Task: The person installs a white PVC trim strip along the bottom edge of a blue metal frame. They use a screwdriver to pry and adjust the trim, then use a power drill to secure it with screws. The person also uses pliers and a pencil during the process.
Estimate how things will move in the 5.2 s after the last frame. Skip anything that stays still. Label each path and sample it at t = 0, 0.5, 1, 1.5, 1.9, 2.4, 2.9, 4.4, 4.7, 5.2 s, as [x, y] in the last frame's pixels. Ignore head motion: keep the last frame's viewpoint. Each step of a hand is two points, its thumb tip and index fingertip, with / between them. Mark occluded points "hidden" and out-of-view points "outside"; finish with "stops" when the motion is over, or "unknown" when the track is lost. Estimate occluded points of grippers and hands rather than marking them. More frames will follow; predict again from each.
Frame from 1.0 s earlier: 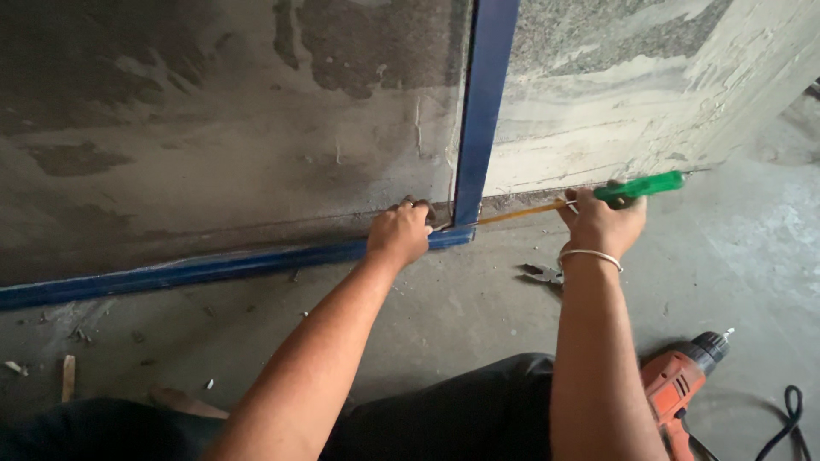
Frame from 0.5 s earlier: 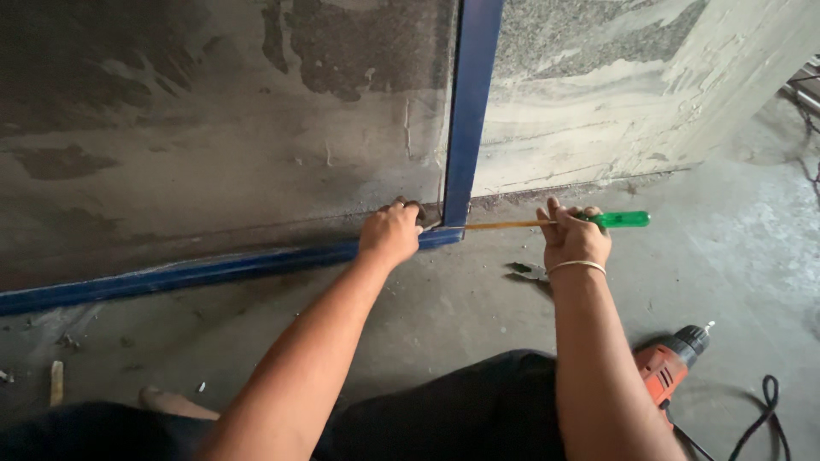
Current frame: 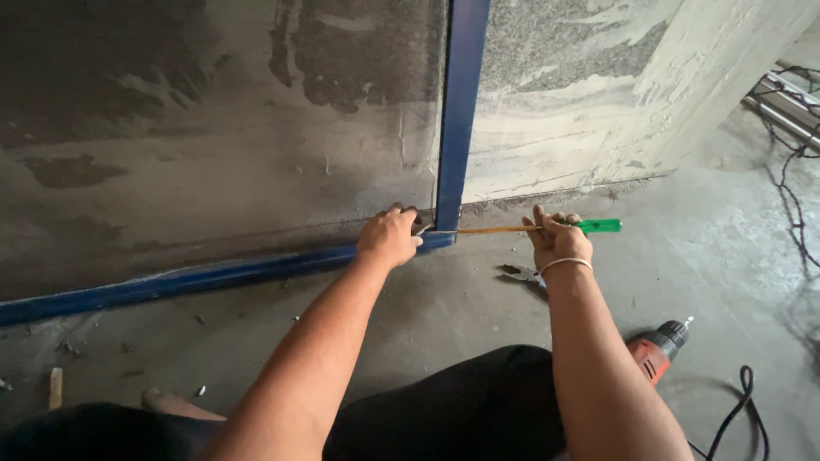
long screwdriver with green handle: [533, 228] [522, 244] [532, 210] [530, 226] [530, 228] [527, 231] [528, 235] [509, 263] [512, 236] [484, 252]
left hand: [420, 240]/[411, 221] [419, 231]/[411, 224] [414, 230]/[409, 224] [415, 228]/[409, 223] [414, 228]/[408, 222] [410, 232]/[408, 220] [413, 233]/[410, 225] [419, 238]/[411, 224] [394, 241]/[384, 231] outside
right hand: [547, 219]/[567, 219] [543, 229]/[558, 229] [536, 196]/[558, 194] [544, 214]/[564, 212] [548, 214]/[557, 211] [544, 217]/[555, 214] [542, 222]/[560, 213] [527, 216]/[527, 216] [519, 215]/[526, 205] [504, 205]/[499, 205]

